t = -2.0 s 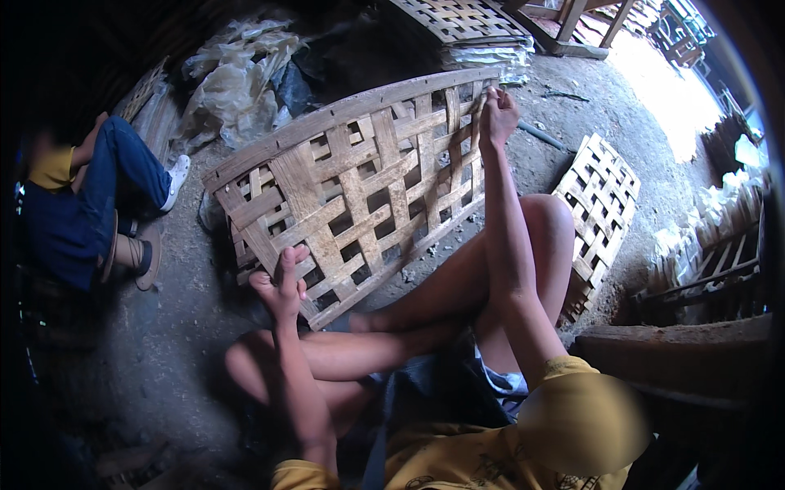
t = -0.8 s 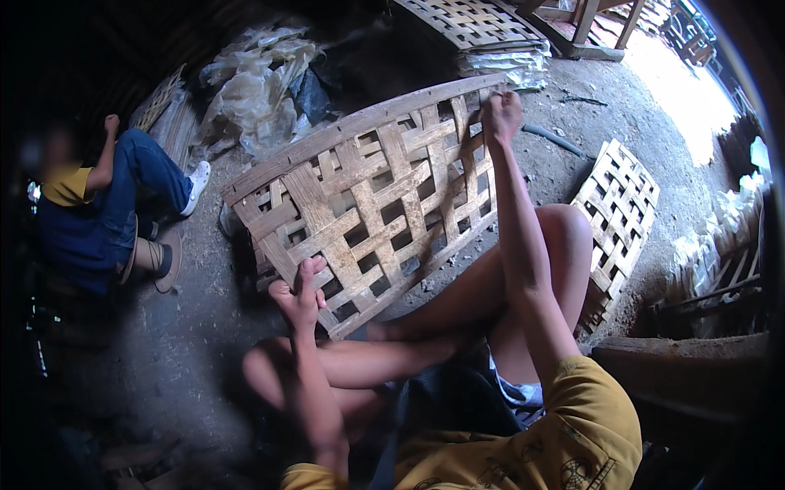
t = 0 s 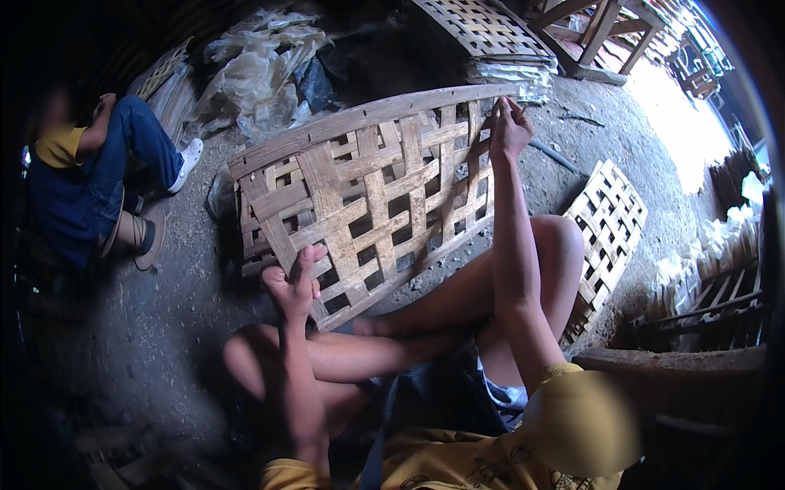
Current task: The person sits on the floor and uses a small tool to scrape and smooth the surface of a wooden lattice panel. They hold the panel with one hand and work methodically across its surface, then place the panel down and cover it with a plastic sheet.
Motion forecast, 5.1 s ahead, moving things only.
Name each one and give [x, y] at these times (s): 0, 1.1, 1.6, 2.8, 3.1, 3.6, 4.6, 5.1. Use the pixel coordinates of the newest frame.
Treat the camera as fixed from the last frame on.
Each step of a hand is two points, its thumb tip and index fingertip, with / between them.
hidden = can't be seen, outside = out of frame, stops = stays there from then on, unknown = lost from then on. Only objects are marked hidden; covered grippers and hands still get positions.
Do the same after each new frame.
woven bamboo lattice panel: [374, 196] [380, 200] [363, 220] [361, 228] [357, 230] [341, 240] stops
small scraping tool: hidden hidden hidden [419, 270] [385, 279] [400, 288] [408, 282] hidden
left hand: [307, 248]/[316, 249] [312, 241]/[322, 239] [313, 236]/[328, 234] [326, 237]/[333, 228] [320, 243]/[328, 232] [325, 250]/[324, 269] [314, 254]/[323, 245] [320, 250]/[326, 263]
right hand: [504, 99]/[504, 96] [494, 100]/[489, 109] [376, 203]/[364, 198] [436, 269]/[432, 262] [403, 291]/[385, 279] [403, 292]/[404, 286] [413, 284]/[420, 276] [376, 308]/[374, 304]

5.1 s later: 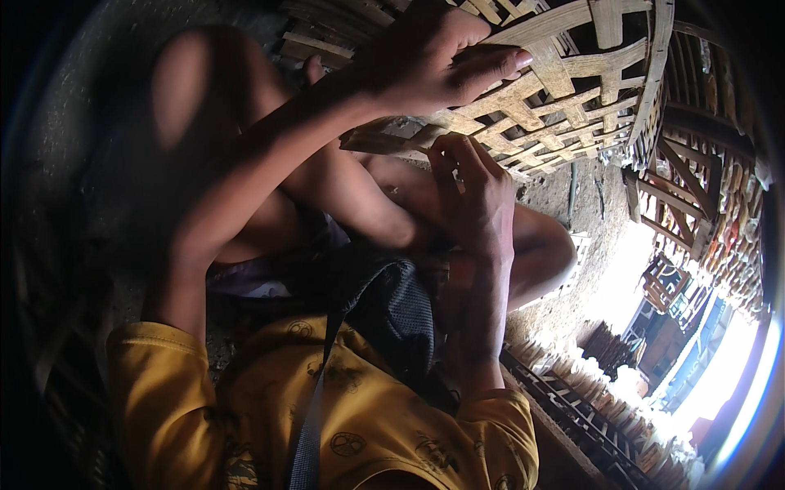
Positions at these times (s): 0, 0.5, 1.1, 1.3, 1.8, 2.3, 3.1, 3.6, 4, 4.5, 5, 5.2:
woven bamboo lattice panel: [546, 100] [551, 94] [552, 96] [554, 95] [551, 101] [538, 93] [548, 89] [555, 85] [558, 90] [552, 92] [534, 89] [550, 98]
left hand: [511, 65]/[475, 72] [513, 65]/[474, 76] [520, 70]/[471, 78] [517, 71]/[470, 81] [518, 66]/[474, 86] [517, 54]/[470, 75] [524, 75]/[452, 79] [530, 79]/[454, 83] [530, 82]/[479, 83] [532, 72]/[464, 85] [512, 61]/[455, 81] [532, 70]/[486, 81]
right hand: [436, 158]/[438, 152] [431, 171]/[428, 146] [413, 154]/[405, 134] [407, 150]/[401, 128] [405, 141]/[402, 131] [403, 148]/[397, 132] [397, 151]/[399, 139] [406, 173]/[391, 134] [489, 145]/[482, 134] [410, 187]/[398, 156] [396, 187]/[383, 162] [365, 205]/[365, 199]

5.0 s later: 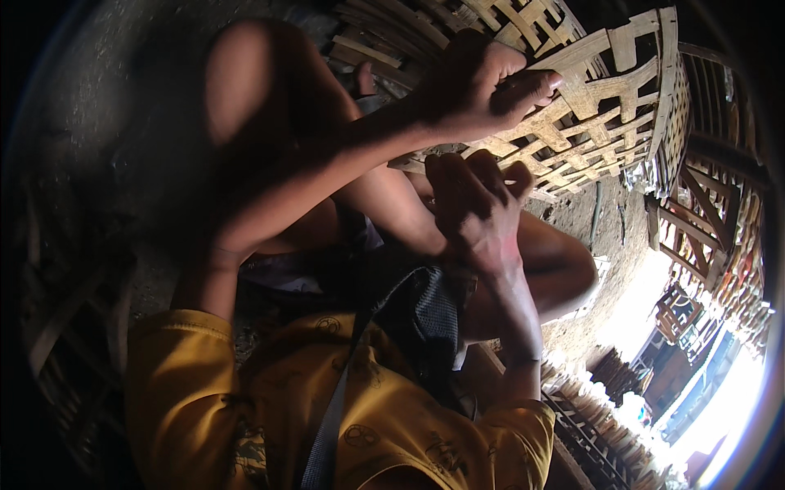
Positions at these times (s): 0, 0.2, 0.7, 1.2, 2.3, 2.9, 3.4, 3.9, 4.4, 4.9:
woven bamboo lattice panel: [577, 120] [590, 130] [573, 122] [573, 121] [566, 116] [562, 113] [567, 123] [567, 118] [563, 115] [565, 108]
left hand: [559, 92]/[507, 105] [576, 102]/[534, 108] [564, 85]/[548, 96] [563, 91]/[535, 100] [560, 90]/[530, 93] [564, 81]/[538, 88] [551, 76]/[530, 84] [554, 70]/[534, 80] [547, 73]/[532, 78] [547, 74]/[531, 79]
right hand: [442, 197]/[434, 173] [410, 211]/[412, 205] [462, 191]/[471, 173] [446, 184]/[431, 169] [468, 179]/[465, 166] [498, 169]/[501, 159] [508, 187]/[510, 178] [505, 181]/[504, 170] [483, 197]/[491, 169] [475, 196]/[489, 168]

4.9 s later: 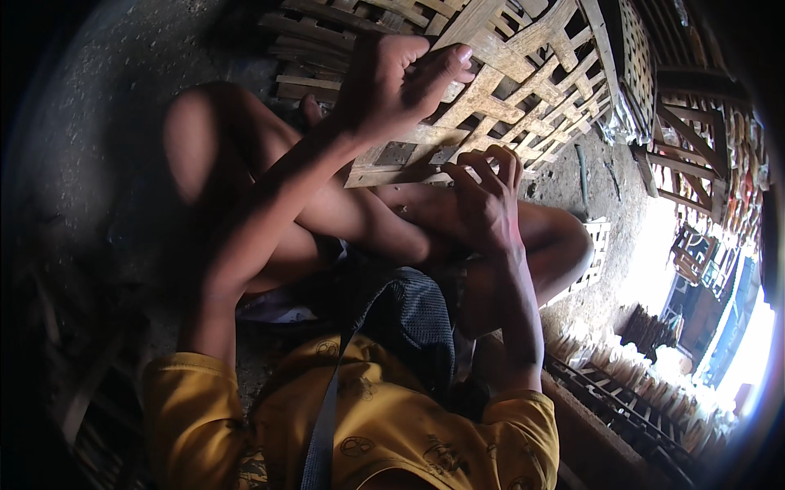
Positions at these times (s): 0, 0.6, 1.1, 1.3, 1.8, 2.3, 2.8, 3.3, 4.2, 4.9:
woven bamboo lattice panel: [497, 88] [510, 99] [501, 92] [507, 92] [508, 91] [504, 93] [499, 88] [509, 96] stops
small scraping tool: [439, 160] hidden hidden hidden hidden hidden hidden [466, 161] hidden hidden
right hand: [444, 197]/[449, 167] [468, 196]/[461, 166] [477, 187]/[464, 160] [486, 187]/[476, 163] [476, 183]/[465, 168] [429, 211]/[422, 182] [468, 175]/[458, 164] [475, 177]/[476, 163] [486, 178]/[492, 177] [492, 169]/[493, 170]

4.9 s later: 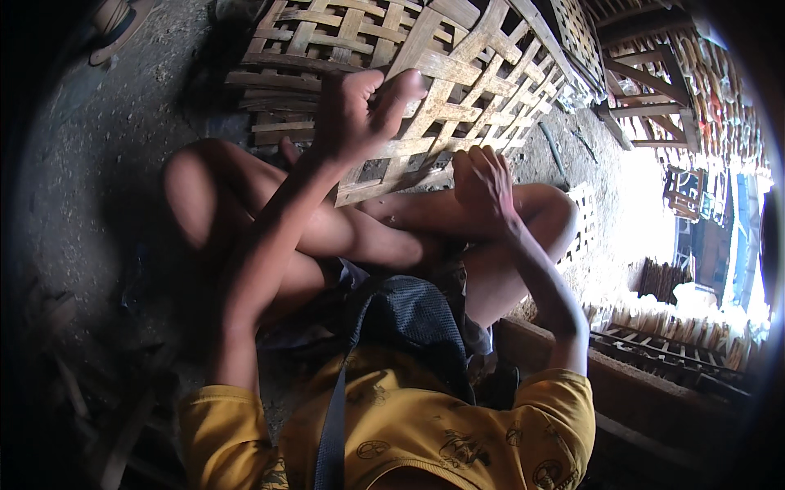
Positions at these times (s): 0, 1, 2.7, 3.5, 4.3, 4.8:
small scraping tool: hidden hidden [435, 166] [466, 165] [455, 157] [471, 156]
left hand: [416, 80]/[410, 86] [418, 80]/[411, 82] [416, 81]/[411, 94] [404, 74]/[397, 85] [394, 75]/[390, 92] [384, 75]/[381, 87]
right hand: [465, 167]/[467, 167] [459, 171]/[460, 169] [453, 171]/[450, 171] [481, 169]/[481, 169] [474, 166]/[476, 168] [522, 155]/[520, 155]

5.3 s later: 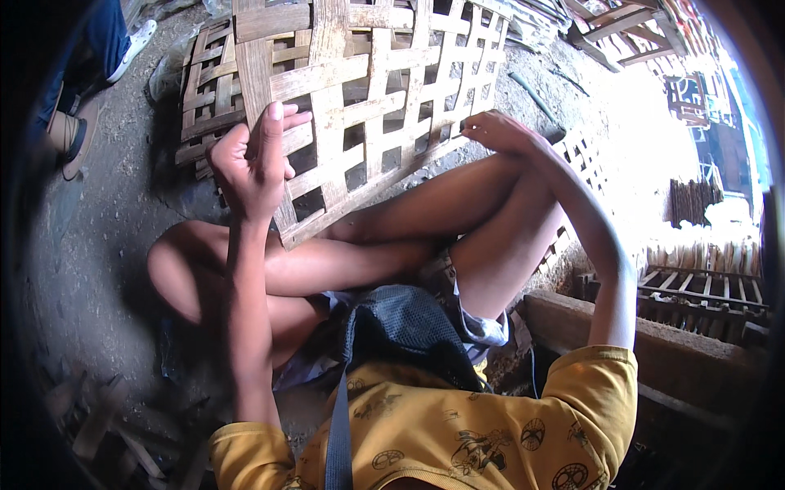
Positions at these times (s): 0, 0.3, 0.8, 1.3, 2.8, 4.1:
woven bamboo lattice panel: [365, 104] [380, 97] [364, 83] [388, 71] [383, 76] [377, 78]
small scraping tool: [456, 131] [463, 125] [449, 92] [488, 71] hidden [481, 70]
left hand: [277, 109]/[292, 114] [275, 111]/[288, 115] [248, 110]/[259, 120] [256, 103]/[267, 113] [255, 111]/[266, 123] [258, 111]/[268, 123]
right hand: [465, 131]/[469, 131] [473, 130]/[474, 128] [458, 96]/[465, 100] [495, 71]/[493, 73] [507, 82]/[505, 86] [492, 77]/[490, 79]

